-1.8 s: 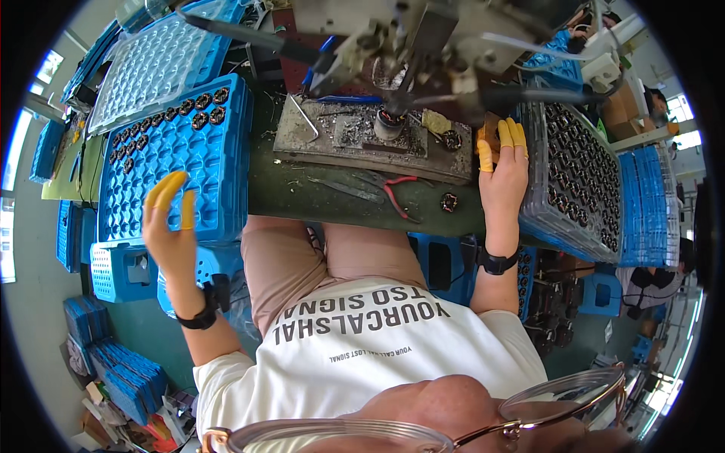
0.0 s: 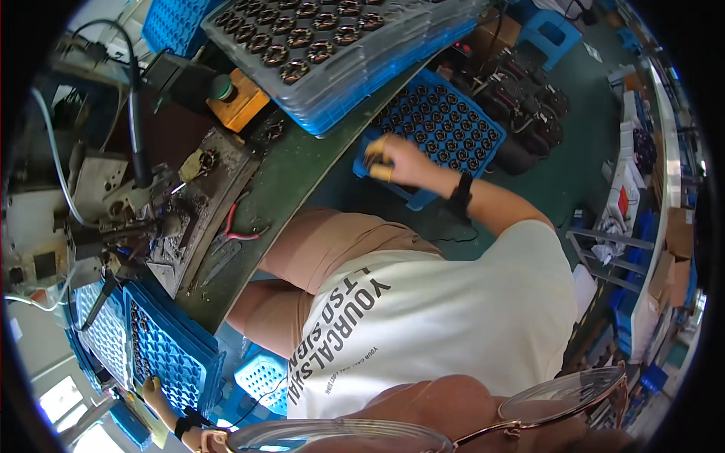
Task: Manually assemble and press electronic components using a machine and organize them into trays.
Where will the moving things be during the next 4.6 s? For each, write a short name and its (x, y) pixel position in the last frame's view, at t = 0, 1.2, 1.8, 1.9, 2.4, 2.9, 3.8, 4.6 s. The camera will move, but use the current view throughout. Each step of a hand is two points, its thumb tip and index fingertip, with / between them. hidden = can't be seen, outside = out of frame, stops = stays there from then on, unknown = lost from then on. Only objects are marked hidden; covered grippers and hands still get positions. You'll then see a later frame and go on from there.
copper-wound ring stator: (157, 228) (157, 228) (157, 228) (157, 228) (215, 179) (252, 176) stops
copper-wound ring stator: hidden (175, 390) (186, 372) (189, 369) (152, 255) (156, 224) (161, 214) (165, 211)
left hand: (155, 378)/(152, 377) (174, 384)/(162, 381) (197, 371)/(178, 372) (202, 365)/(180, 367) (172, 238)/(147, 234) (174, 212)/(152, 202) (178, 204)/(161, 195) (180, 198)/(155, 197)
right hand: (373, 174)/(369, 156) (375, 96)/(379, 83) (220, 224)/(207, 201) (186, 217)/(172, 189) (233, 179)/(223, 147) (265, 180)/(256, 150) (266, 184)/(252, 158) (266, 184)/(256, 156)

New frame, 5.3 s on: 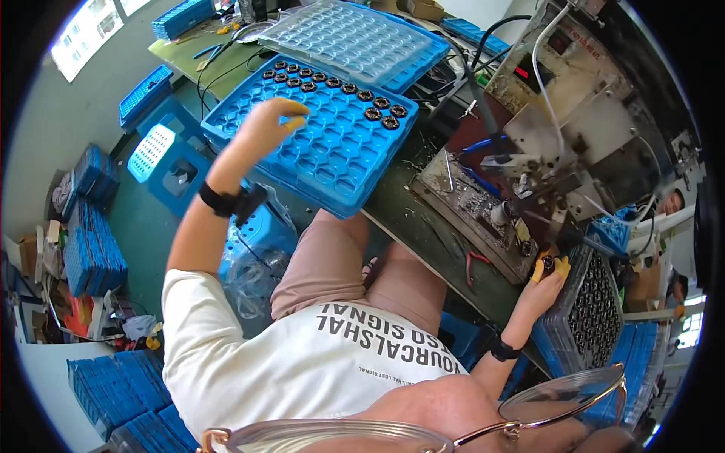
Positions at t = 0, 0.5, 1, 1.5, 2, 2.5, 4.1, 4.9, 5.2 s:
copper-wound ring stator: (548, 265) (555, 316) (593, 335) (591, 343) hidden hidden hidden hidden hidden
copper-wound ring stator: (510, 208) (510, 208) (510, 208) (510, 208) (510, 208) (510, 208) (501, 276) stops
copper-wound ring stator: hidden hidden hidden (284, 97) (389, 170) (387, 182) (499, 198) stops
left hand: (301, 122)/(305, 111) (254, 72)/(260, 63) (248, 65)/(250, 60) (286, 104)/(294, 82) (379, 178)/(390, 157) (375, 193)/(389, 170) (494, 209)/(501, 189) stops
right hand: (540, 260)/(557, 261) (537, 315)/(559, 311) (588, 331)/(596, 329) (587, 338)/(594, 333) (566, 321)/(573, 315) (488, 270)/(495, 263) (482, 275)/(506, 269) stops

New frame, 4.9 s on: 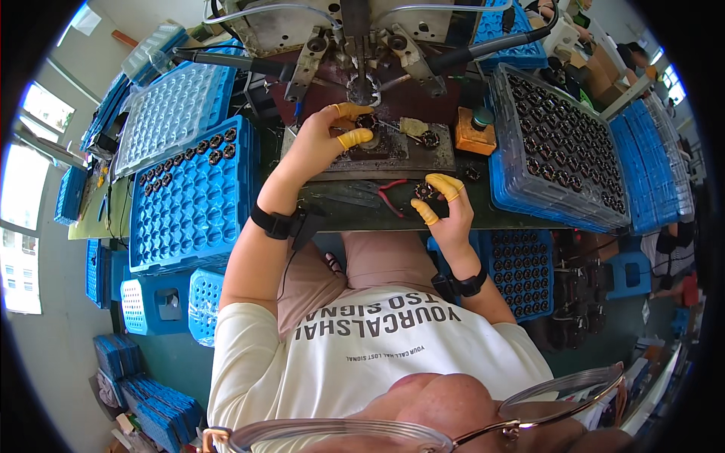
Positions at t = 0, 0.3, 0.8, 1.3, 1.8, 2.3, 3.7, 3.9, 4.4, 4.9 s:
copper-wound ring stator: (426, 191) (426, 193) (438, 174) (463, 129) (567, 164) (595, 189) hidden hidden hidden hidden
copper-wound ring stator: (149, 189) (149, 189) (149, 189) (149, 189) (149, 189) (149, 189) (149, 189) (149, 189) (154, 186) (131, 174)
left hand: (372, 135)/(365, 111) (372, 136)/(364, 113) (365, 146)/(343, 100) (212, 208)/(197, 195) (217, 206)/(205, 194) (217, 205)/(205, 194) (225, 211)/(216, 192) (189, 205)/(188, 190) (158, 188)/(153, 180) (139, 173)/(132, 165)
right hand: (414, 202)/(431, 179) (416, 202)/(431, 179) (425, 184)/(445, 162) (452, 135)/(470, 124) (565, 173)/(570, 154) (590, 184)/(593, 174) (599, 182)/(597, 172) (521, 201)/(516, 191) (432, 202)/(428, 195) (417, 165)/(422, 147)

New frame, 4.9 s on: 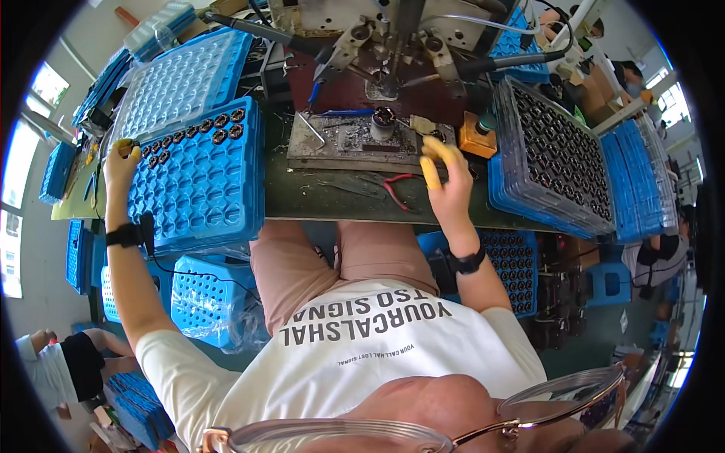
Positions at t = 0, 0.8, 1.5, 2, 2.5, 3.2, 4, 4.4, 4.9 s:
copper-wound ring stator: (384, 116) (423, 171) hidden hidden hidden hidden (439, 191) stops
copper-wound ring stator: (126, 149) (260, 161) (260, 169) (264, 175) (281, 188) (273, 185) (287, 194) stops
red-handled pliers: (385, 183) (385, 183) (385, 183) (393, 190) (397, 194) (405, 197) (443, 124) (445, 126) (439, 134)
left hand: (135, 149)/(128, 141) (270, 171)/(257, 145) (273, 178)/(260, 155) (275, 185)/(263, 160) (290, 200)/(281, 174) (282, 195)/(272, 170) (289, 204)/(281, 175) (291, 204)/(283, 175) unknown
right hand: (422, 160)/(429, 143) (418, 183)/(429, 159) (386, 194)/(389, 177) (401, 213)/(398, 178) (406, 209)/(400, 184) (403, 201)/(399, 179) (434, 139)/(436, 136) (424, 128)/(438, 125) (423, 144)/(438, 140)

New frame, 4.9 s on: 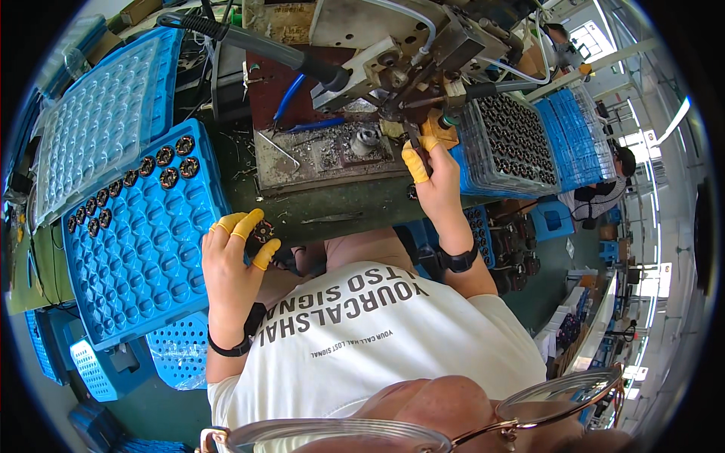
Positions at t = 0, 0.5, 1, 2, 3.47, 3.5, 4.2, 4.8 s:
copper-wound ring stator: (412, 191) (412, 191) (412, 191) (412, 191) (412, 191) (412, 191) (462, 217) hidden
copper-wound ring stator: (262, 232) (259, 233) (242, 223) (345, 132) (347, 133) (347, 133) hidden hidden
copper-wound ring stator: (94, 226) (94, 226) (94, 226) (94, 226) (76, 234) (77, 228) (128, 235) (132, 268)
red-handled pliers: (413, 138) (342, 222) (346, 205) (351, 211) (346, 203) stops
right hand: (402, 152)/(413, 144) (346, 230)/(340, 208) (343, 216)/(343, 196) (347, 216)/(345, 199) (414, 203)/(422, 180) (409, 205)/(418, 181) (452, 218)/(457, 216) (455, 196)/(460, 195)

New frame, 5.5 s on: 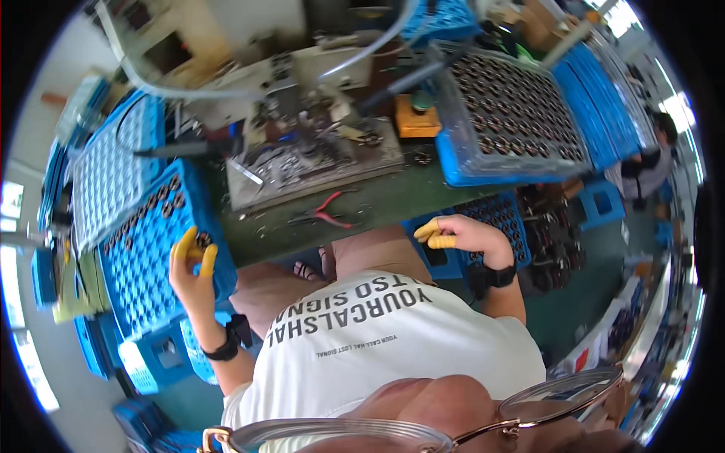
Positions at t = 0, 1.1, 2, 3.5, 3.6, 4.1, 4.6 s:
copper-wound ring stator: hidden (351, 141) (410, 121) (549, 138) (545, 139) hidden hidden
copper-wound ring stator: (202, 240) (227, 215) (319, 138) (298, 140) (298, 140) hidden hidden
copper-wound ring stator: (128, 242) (128, 242) (128, 242) (130, 246) (144, 251) (192, 246) (168, 281)
left hand: (212, 249)/(195, 230) (235, 224)/(213, 201) (319, 151)/(289, 129) (132, 248)/(120, 233) (146, 255)/(133, 238) (199, 253)/(185, 235) (189, 272)/(164, 262)
right hand: (430, 245)/(419, 235) (343, 160)/(341, 130) (398, 132)/(409, 109) (545, 141)/(551, 132) (546, 142)/(550, 133) (575, 145)/(575, 133) (369, 192)/(357, 180)

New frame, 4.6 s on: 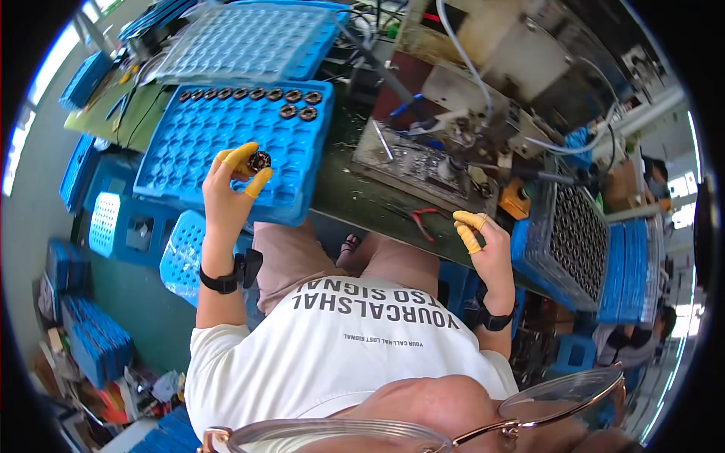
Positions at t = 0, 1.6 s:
copper-wound ring stator: (259, 162) (421, 160)
left hand: (266, 173)/(253, 147) (416, 173)/(418, 145)
right hand: (460, 229)/(459, 214) (471, 181)/(492, 167)

